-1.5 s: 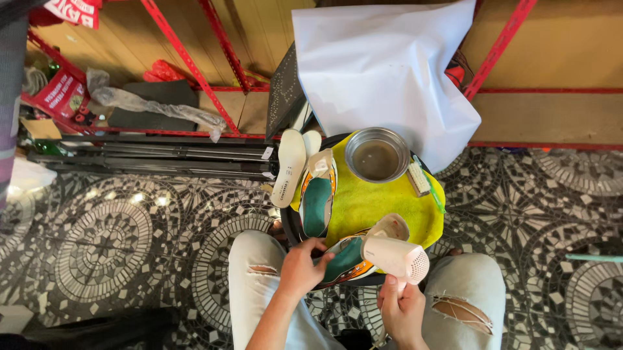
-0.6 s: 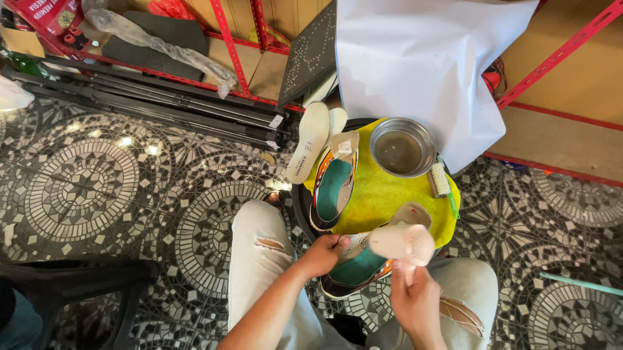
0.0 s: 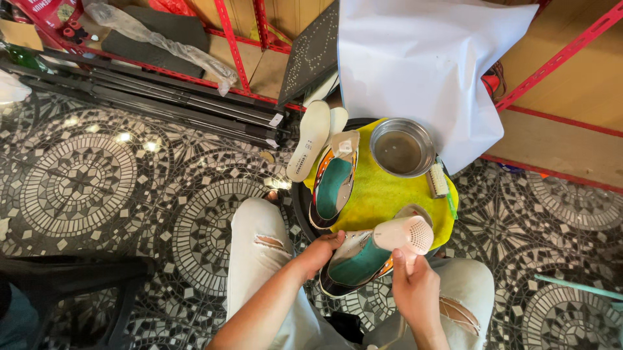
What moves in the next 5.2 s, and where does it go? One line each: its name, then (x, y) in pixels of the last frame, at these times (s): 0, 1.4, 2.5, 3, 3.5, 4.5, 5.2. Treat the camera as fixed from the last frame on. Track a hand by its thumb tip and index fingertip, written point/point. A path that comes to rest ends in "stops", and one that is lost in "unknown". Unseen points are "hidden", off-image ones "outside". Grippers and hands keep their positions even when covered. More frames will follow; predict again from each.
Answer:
pale pink hair dryer: (405, 236) (395, 242) (413, 237) (380, 247) (401, 237) (389, 244) (374, 245)
right hand: (398, 253)/(409, 277) (392, 262)/(407, 283) (406, 255)/(416, 275) (379, 267)/(398, 285) (395, 255)/(405, 276) (385, 263)/(388, 285) (367, 265)/(379, 285)

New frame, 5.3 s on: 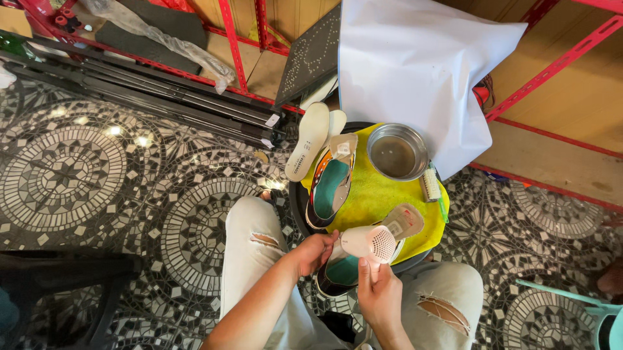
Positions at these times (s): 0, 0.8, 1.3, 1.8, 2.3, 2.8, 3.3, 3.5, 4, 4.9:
pale pink hair dryer: (370, 245) (390, 241) (395, 239) (397, 237) (391, 239) (389, 241) (388, 243) (388, 243) (388, 243) (399, 250)
flame-patterned sneaker with teal lining: (347, 266) (355, 260) (356, 259) (357, 259) (356, 259) (357, 259) (356, 261) (356, 261) (355, 262) (362, 256)
left hand: (338, 233)/(341, 239) (339, 232)/(349, 240) (338, 232)/(348, 238) (339, 231)/(347, 240) (339, 231)/(348, 241) (351, 243)/(354, 233) (349, 251)/(338, 256) (348, 251)/(340, 254) (334, 261)/(346, 254) (338, 298)/(340, 255)
right hand: (363, 262)/(374, 283) (383, 257)/(389, 277) (387, 254)/(393, 273) (389, 251)/(398, 274) (384, 255)/(389, 269) (383, 258)/(392, 277) (382, 258)/(390, 278) (382, 259)/(391, 279) (382, 259)/(392, 280) (394, 265)/(401, 292)

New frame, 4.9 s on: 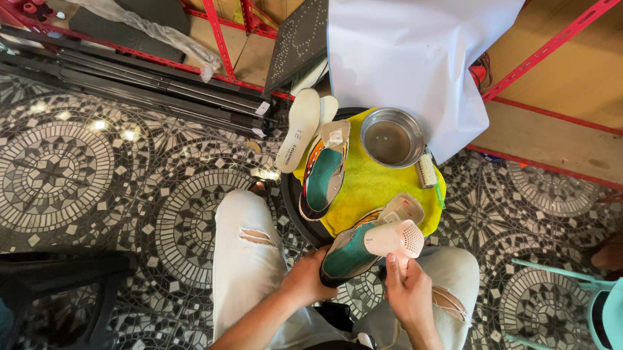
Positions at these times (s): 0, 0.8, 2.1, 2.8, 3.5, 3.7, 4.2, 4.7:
pale pink hair dryer: (396, 240) (379, 267) (390, 269) (380, 266) (381, 265) stops
right hand: (391, 256)/(398, 283) (379, 279)/(379, 305) (395, 278)/(380, 299) (384, 275)/(376, 296) (385, 274)/(376, 294) (383, 273)/(375, 295) (383, 274)/(374, 292) (382, 273)/(375, 297)

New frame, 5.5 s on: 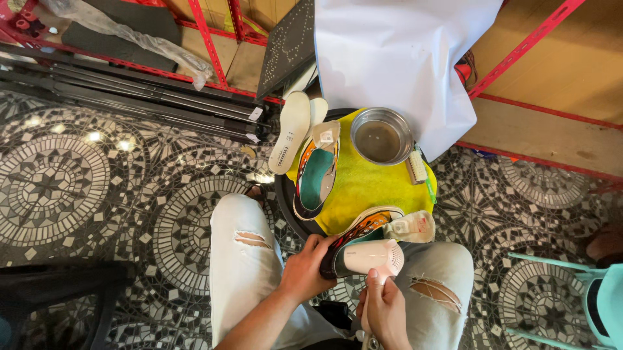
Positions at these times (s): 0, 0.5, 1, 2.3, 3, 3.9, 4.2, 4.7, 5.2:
pale pink hair dryer: (375, 259) (369, 259) (368, 259) (401, 259) (374, 256) (366, 249) (357, 252) stops
flame-patterned sneaker with teal lining: (359, 234) (358, 234) (357, 234) (349, 246) (345, 217) (340, 217) (336, 219) (337, 222) (335, 228)
left hand: (333, 281)/(336, 237) (335, 282)/(336, 237) (335, 283)/(336, 237) (341, 277)/(343, 231) (327, 220)/(349, 183) (318, 222)/(342, 184) (312, 229)/(340, 191) (308, 230)/(341, 194) (306, 236)/(340, 203)
right hand: (375, 269)/(369, 294) (371, 271)/(364, 295) (369, 269)/(364, 293) (400, 273)/(391, 288) (364, 274)/(367, 280) (355, 266)/(367, 262) stops

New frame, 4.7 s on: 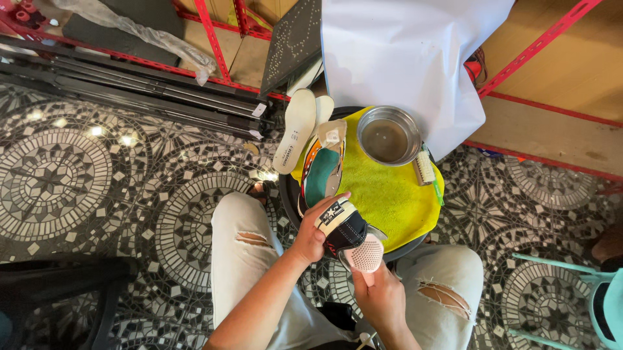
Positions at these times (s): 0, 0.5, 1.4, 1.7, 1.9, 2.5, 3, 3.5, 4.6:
left hand: (315, 236)/(348, 198) (313, 242)/(348, 206) (308, 244)/(344, 211) (308, 246)/(344, 210) (308, 246)/(345, 210) (308, 245)/(344, 214) (306, 245)/(341, 210) (306, 246)/(335, 205) (327, 248)/(328, 200)

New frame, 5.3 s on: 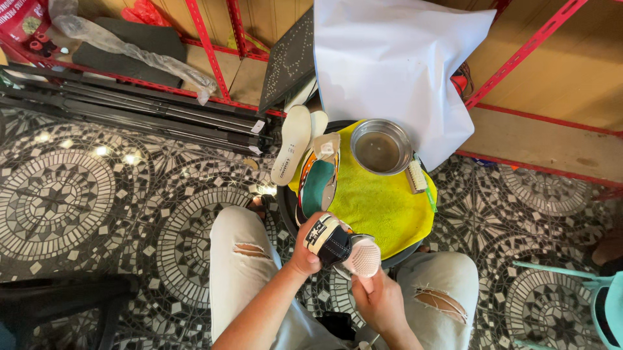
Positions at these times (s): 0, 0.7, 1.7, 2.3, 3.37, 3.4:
pale pink hair dryer: (363, 257) (361, 258) (360, 257) (397, 260) stops
right hand: (358, 280)/(367, 280) (357, 280)/(364, 274) (360, 282)/(361, 268) (388, 283)/(390, 301) (391, 280)/(390, 294) (392, 280)/(391, 296)

